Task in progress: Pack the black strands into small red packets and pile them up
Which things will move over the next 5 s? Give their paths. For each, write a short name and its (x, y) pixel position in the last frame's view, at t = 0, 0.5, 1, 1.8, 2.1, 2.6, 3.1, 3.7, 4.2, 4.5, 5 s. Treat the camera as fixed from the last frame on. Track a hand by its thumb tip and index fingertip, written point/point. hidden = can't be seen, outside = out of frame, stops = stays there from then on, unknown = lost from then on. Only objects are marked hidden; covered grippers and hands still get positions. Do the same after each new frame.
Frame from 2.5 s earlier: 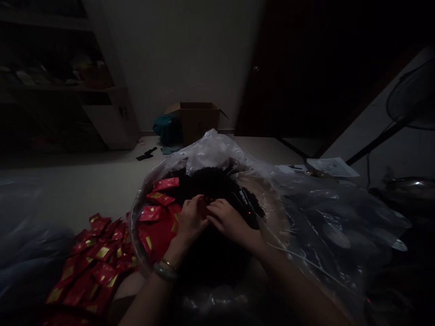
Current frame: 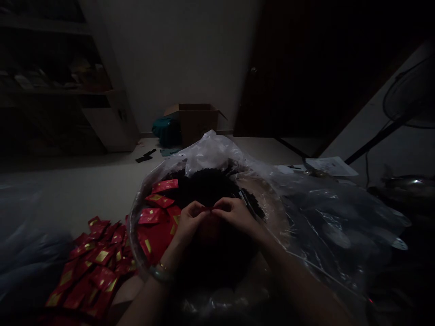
small red packet: (210, 226) (207, 219) (208, 220) (206, 220) (203, 219) (206, 222) stops
black handheld heat sealer: (246, 202) (246, 202) (246, 202) (235, 192) (237, 197) (217, 208) stops
left hand: (210, 212)/(204, 212) (221, 225)/(216, 216) (218, 226)/(216, 218) (217, 221)/(211, 214) (215, 217)/(209, 211) (220, 224)/(216, 218) stops
right hand: (214, 210)/(212, 210) (212, 209)/(210, 209) (215, 220)/(214, 224) (227, 202)/(228, 188) (238, 212)/(237, 196) (218, 216)/(213, 205) stops

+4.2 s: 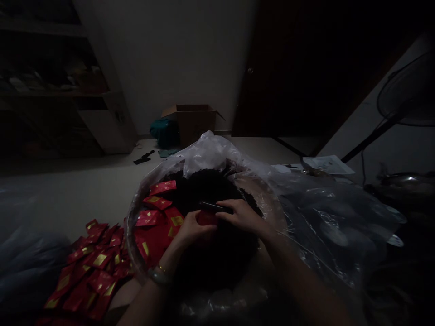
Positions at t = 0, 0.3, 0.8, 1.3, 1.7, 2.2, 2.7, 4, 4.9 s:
small red packet: (206, 224) (206, 223) (206, 223) (202, 221) (205, 227) (214, 238) (126, 177) hidden hidden
black handheld heat sealer: (215, 208) (214, 208) (214, 208) (225, 197) (245, 205) stops
left hand: (217, 227)/(214, 217) (217, 226)/(214, 217) (216, 226)/(214, 217) (210, 213)/(206, 206) (210, 210)/(209, 215) (201, 207)/(210, 216) (190, 220)/(183, 214) (201, 212)/(200, 198) (179, 203)/(178, 199)
right hand: (216, 215)/(212, 206) (216, 214)/(211, 209) (216, 214)/(211, 208) (222, 206)/(223, 196) (208, 211)/(208, 212) (219, 210)/(216, 214) (228, 204)/(226, 186) (216, 203)/(211, 190) (224, 197)/(223, 200)

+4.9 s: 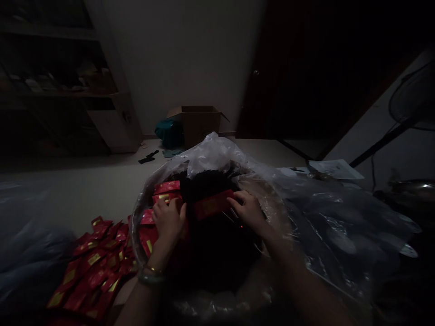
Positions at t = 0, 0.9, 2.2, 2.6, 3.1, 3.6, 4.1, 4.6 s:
small red packet: (213, 205) (214, 212) (213, 216) (198, 207) (197, 205) (197, 204) (198, 204) (205, 207)
bunch of black strands: hidden hidden hidden hidden hidden hidden (220, 207) (228, 189)
left hand: (183, 203)/(182, 199) (202, 211)/(204, 211) (208, 221)/(213, 207) (200, 211)/(196, 197) (201, 209)/(194, 196) (201, 208)/(193, 195) (202, 208)/(194, 195) (209, 213)/(203, 199)
right hand: (228, 198)/(227, 201) (211, 216)/(209, 216) (217, 202)/(206, 220) (221, 207)/(220, 216) (215, 227)/(224, 195) (212, 238)/(201, 206) (220, 211)/(215, 203) (223, 191)/(223, 184)

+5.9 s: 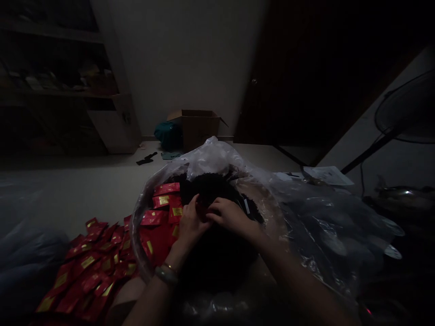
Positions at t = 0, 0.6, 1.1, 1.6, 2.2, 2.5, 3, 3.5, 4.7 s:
small red packet: (202, 209) (211, 224) (212, 211) (205, 211) (202, 214) (203, 214) (208, 214) (212, 219) (208, 228)
left hand: (209, 217)/(198, 195) (210, 212)/(208, 211) (218, 227)/(210, 200) (205, 217)/(201, 197) (204, 214)/(199, 206) (204, 216)/(203, 206) (210, 220)/(212, 212) (213, 224)/(212, 209) (210, 211)/(206, 213)
right hand: (208, 216)/(206, 214) (218, 212)/(215, 212) (219, 204)/(221, 209) (220, 209)/(219, 212) (222, 236)/(213, 228) (229, 215)/(222, 210) (220, 213)/(216, 198) (217, 213)/(210, 212) (214, 218)/(213, 215)

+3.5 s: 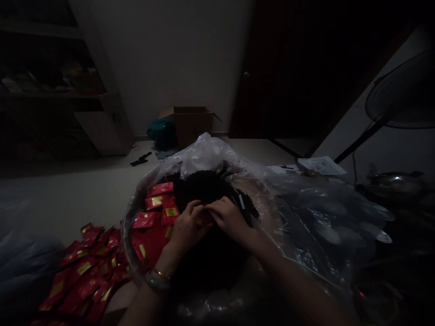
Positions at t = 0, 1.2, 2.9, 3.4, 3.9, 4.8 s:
small red packet: (205, 217) (201, 227) (203, 218) (196, 214) (201, 218) (201, 231)
black handheld heat sealer: (243, 206) (243, 206) (243, 206) (239, 204) (232, 205) (215, 210)
left hand: (207, 222)/(204, 208) (203, 210)/(199, 212) (215, 228)/(209, 219) (209, 216)/(201, 211) (213, 223)/(206, 215) (205, 208)/(205, 205)
right hand: (209, 211)/(202, 211) (207, 216)/(206, 213) (210, 206)/(209, 208) (234, 216)/(235, 204) unknown

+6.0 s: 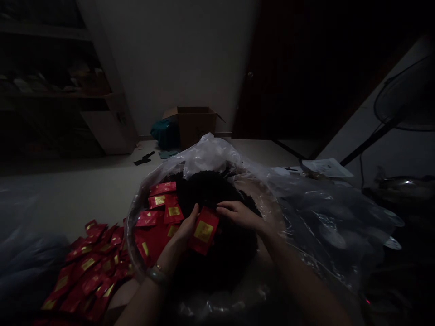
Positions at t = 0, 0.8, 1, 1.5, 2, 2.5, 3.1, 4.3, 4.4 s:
small red packet: (204, 231) (205, 231) (205, 231) (205, 232) (206, 231) (249, 226) hidden hidden hidden
black handheld heat sealer: (216, 207) (216, 206) (216, 206) (220, 206) (230, 202) (240, 198) hidden hidden hidden
left hand: (200, 203)/(214, 221) (201, 203)/(216, 220) (202, 204)/(216, 223) (213, 217)/(210, 213) (209, 213)/(206, 214) (203, 214)/(204, 223) (164, 213)/(167, 209) (201, 212)/(204, 210) (202, 213)/(205, 210)
right hand: (216, 209)/(213, 212) (215, 208)/(212, 208) (215, 209)/(212, 210) (220, 206)/(220, 211) (215, 209)/(214, 209) (241, 209)/(240, 212) (223, 210)/(216, 201) (220, 200)/(219, 206) (220, 202)/(218, 209)

